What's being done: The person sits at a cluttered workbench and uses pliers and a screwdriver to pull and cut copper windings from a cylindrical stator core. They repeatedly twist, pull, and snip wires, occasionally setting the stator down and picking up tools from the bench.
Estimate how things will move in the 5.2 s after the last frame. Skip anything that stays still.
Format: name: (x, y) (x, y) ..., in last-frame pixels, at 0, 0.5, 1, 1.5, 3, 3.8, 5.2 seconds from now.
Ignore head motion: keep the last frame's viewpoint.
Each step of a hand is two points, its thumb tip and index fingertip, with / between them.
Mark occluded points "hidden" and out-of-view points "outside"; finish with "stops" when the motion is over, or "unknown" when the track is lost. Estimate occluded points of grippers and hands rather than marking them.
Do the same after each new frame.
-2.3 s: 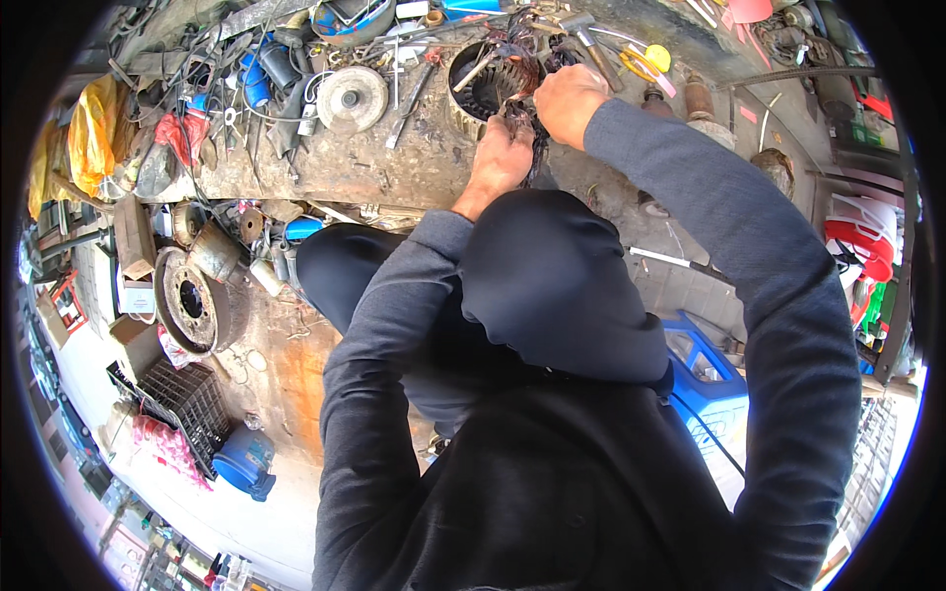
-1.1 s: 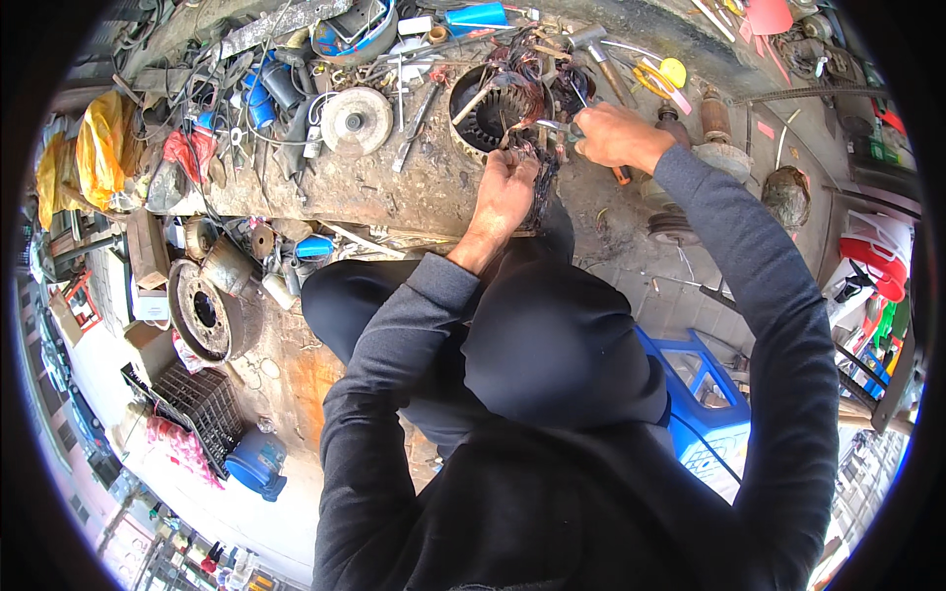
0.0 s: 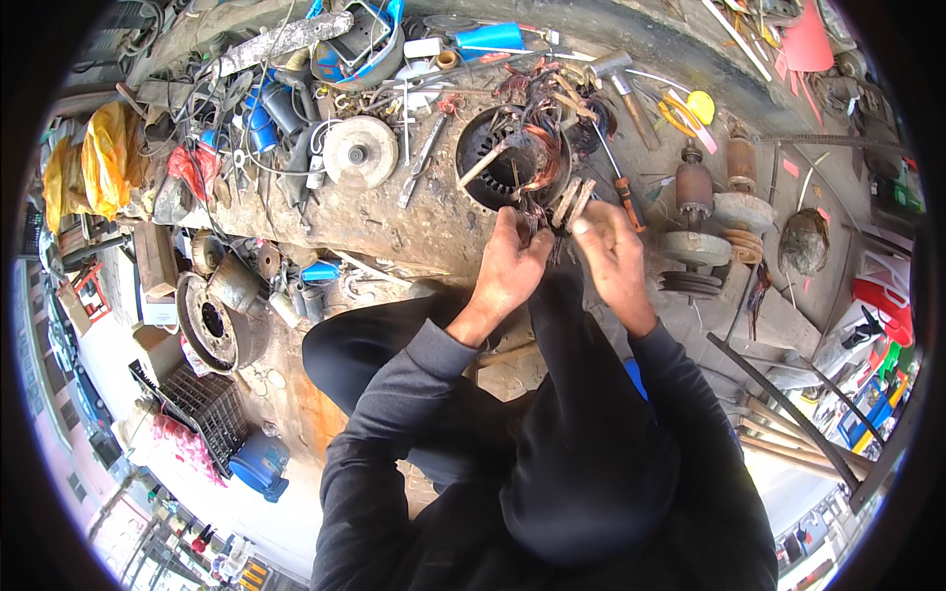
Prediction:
bundle of burnt copper coils: (556, 219) (552, 217) (550, 223) (555, 228) (560, 229) (560, 238) (506, 210)
left hand: (549, 228)/(530, 232) (534, 222)/(530, 230) (528, 220)/(537, 228) (528, 216)/(533, 225) (559, 258)/(512, 213) (558, 259)/(513, 212) (511, 241)/(496, 204)
right hand: (579, 223)/(589, 210) (563, 210)/(571, 212) (560, 228)/(571, 221) (576, 213)/(571, 212) (583, 136)/(594, 92) (543, 204)/(564, 97) (535, 191)/(566, 94)

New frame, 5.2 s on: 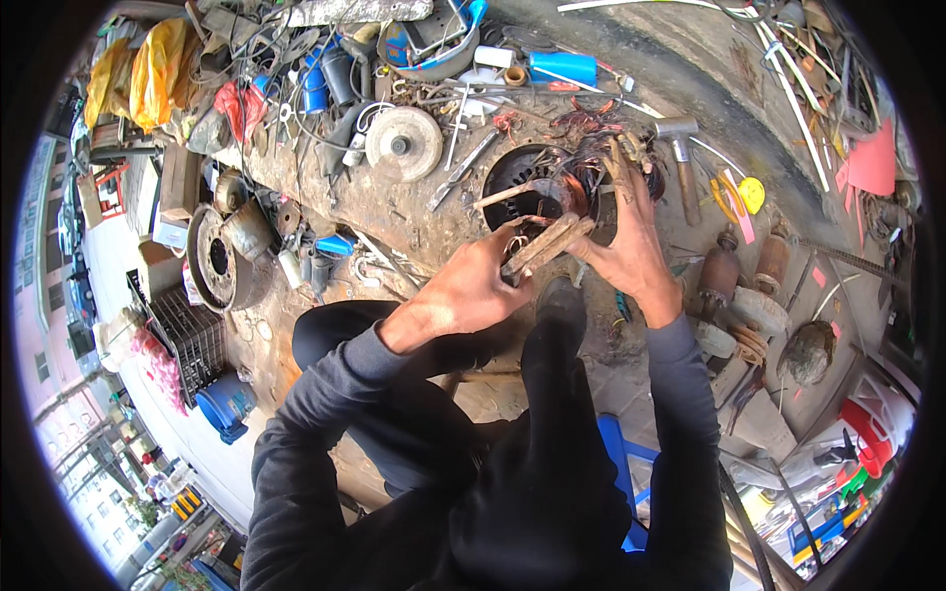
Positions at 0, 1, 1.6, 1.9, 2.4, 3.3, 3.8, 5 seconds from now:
cylindrical motor stator with copper windings: (538, 189) (534, 203) (541, 212) stops
bundle of burnt copper coils: (529, 251) (556, 390) (470, 341) (451, 310) (477, 230) (661, 303) (651, 264) (762, 386)
left hand: (524, 284)/(521, 241) (533, 400)/(540, 355) (476, 353)/(453, 331) (482, 336)/(462, 279) (521, 242)/(549, 192) (619, 219)/(681, 223) (640, 200)/(678, 226) (445, 224)/(456, 216)
right hand: (563, 241)/(624, 150) (534, 214)/(610, 155) (606, 262)/(639, 213) (577, 327)/(579, 296) (534, 267)/(543, 216) (692, 303)/(664, 226) (583, 344)/(655, 228) (746, 398)/(763, 390)

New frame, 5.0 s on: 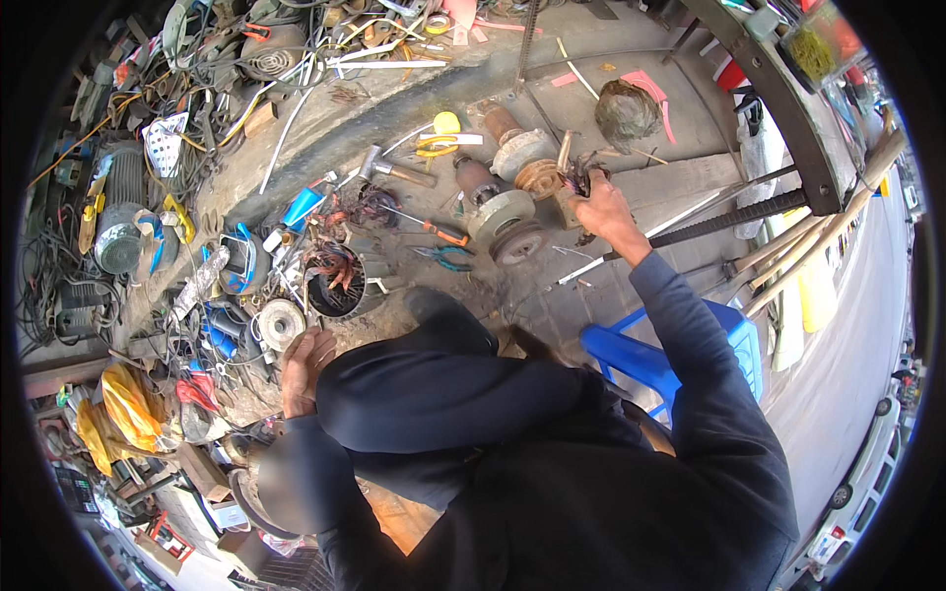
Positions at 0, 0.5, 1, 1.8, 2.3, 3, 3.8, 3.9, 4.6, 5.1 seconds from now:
cylindrical motor stator with copper windings: (336, 281) (336, 281) (336, 281) (336, 281) (335, 280) (321, 274) (350, 269) (346, 271) (352, 254) (348, 261)
bundle of burnt copper coils: (578, 177) (586, 186) (584, 183) (578, 200) stops
left hand: (308, 333)/(317, 327) (303, 335)/(311, 331) (307, 335)/(315, 331) (329, 312)/(324, 307) (346, 306)/(337, 294) (340, 287)/(323, 276) (348, 263)/(329, 260) (346, 269)/(329, 267) (394, 269)/(382, 268) (386, 262)/(375, 256)
right hand: (575, 197)/(592, 177) (569, 190)/(591, 185) (558, 201)/(582, 189) (398, 260)/(395, 249) (365, 280)/(368, 283) (369, 275)/(359, 276) (361, 285)/(362, 282) (360, 287)/(361, 284) (354, 301)/(353, 293) (352, 303)/(350, 294)

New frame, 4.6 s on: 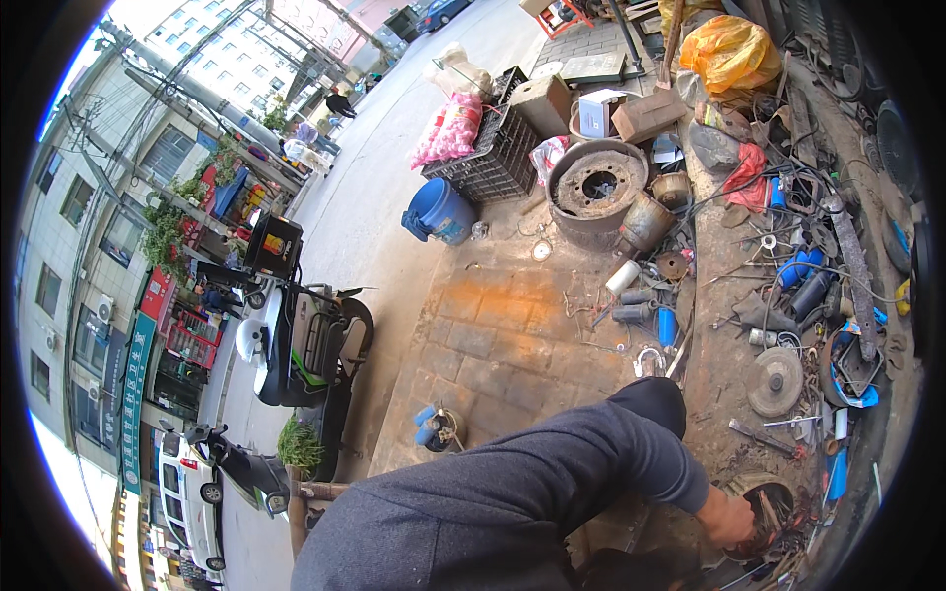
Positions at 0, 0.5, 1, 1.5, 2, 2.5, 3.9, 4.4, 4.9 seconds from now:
left hand: (721, 544)/(733, 531) (730, 548)/(744, 537) (727, 542)/(732, 536) (731, 550)/(741, 540) (728, 553)/(735, 541) (734, 564)/(743, 552) (737, 514)/(743, 512) (735, 516)/(738, 511) (734, 506)/(736, 507)
right hand: (730, 522)/(737, 513) (730, 515)/(740, 506) (729, 513)/(741, 504) (727, 513)/(742, 506) (725, 515)/(742, 508) (681, 577)/(703, 579) (679, 566)/(686, 564) (680, 564)/(687, 562) (689, 571)/(695, 568)

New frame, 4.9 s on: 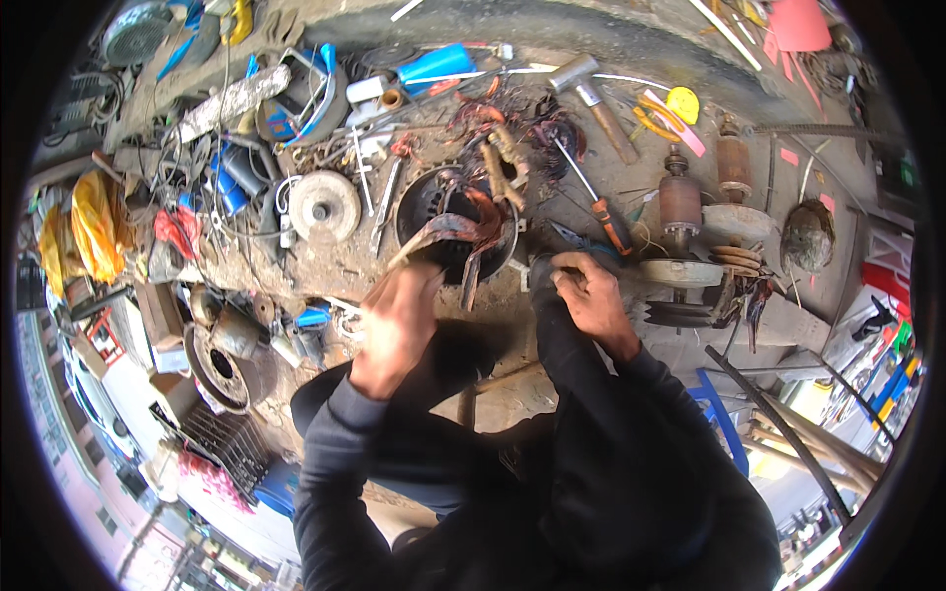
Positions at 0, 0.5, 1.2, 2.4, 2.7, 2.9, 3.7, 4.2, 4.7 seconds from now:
cylindrical motor stator with copper windings: (457, 225) (457, 225) (457, 221) (474, 219) (489, 215) (491, 213) (481, 216) (467, 224) (461, 215)
left hand: (431, 277)/(429, 277) (473, 294)/(469, 282) (447, 248)/(429, 210) (407, 239)/(387, 215) (423, 253)/(448, 242) (428, 254)/(462, 222) (369, 173)/(387, 167) (470, 275)/(469, 226) (474, 238)/(454, 215)
right hand: (558, 274)/(556, 262) (517, 316)/(500, 331) (626, 80)/(630, 75) (525, 129)/(513, 122) (529, 130)/(526, 117) (545, 135)/(539, 124) (568, 249)/(568, 232) (563, 286)/(536, 251) (506, 272)/(498, 254)

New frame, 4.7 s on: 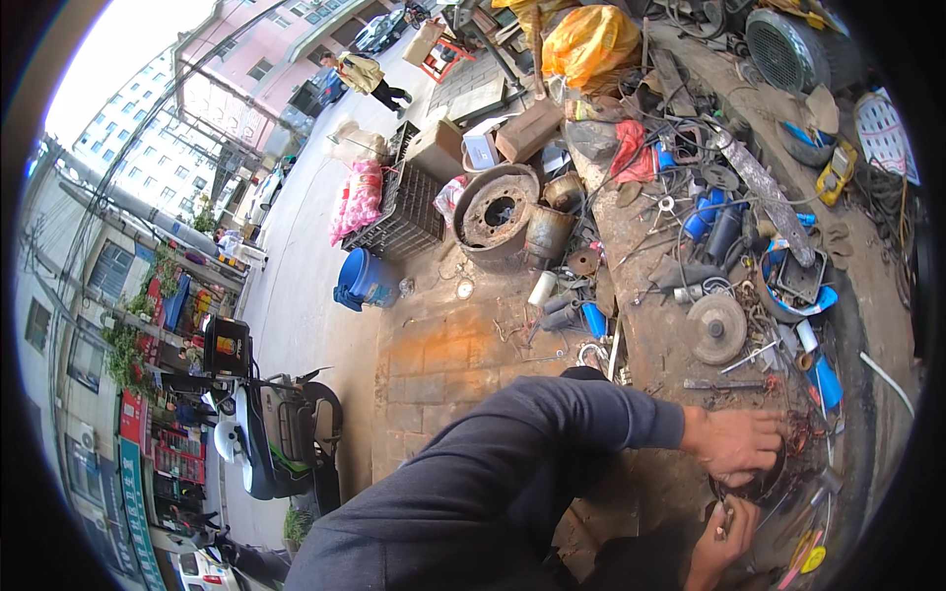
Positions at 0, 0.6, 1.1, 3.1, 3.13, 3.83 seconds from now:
cylindrical motor stator with copper windings: (751, 461) (756, 470) (755, 465) (751, 432) (751, 433) (763, 450)
left hand: (743, 480)/(759, 462) (756, 479)/(758, 462) (771, 465)/(775, 451) (726, 392)/(734, 398) (726, 393)/(733, 399) (745, 447)/(761, 411)
right hand: (723, 509)/(736, 500) (776, 487)/(771, 485) (764, 491)/(761, 495) (789, 502)/(784, 486) (777, 508)/(776, 497) (697, 554)/(705, 559)

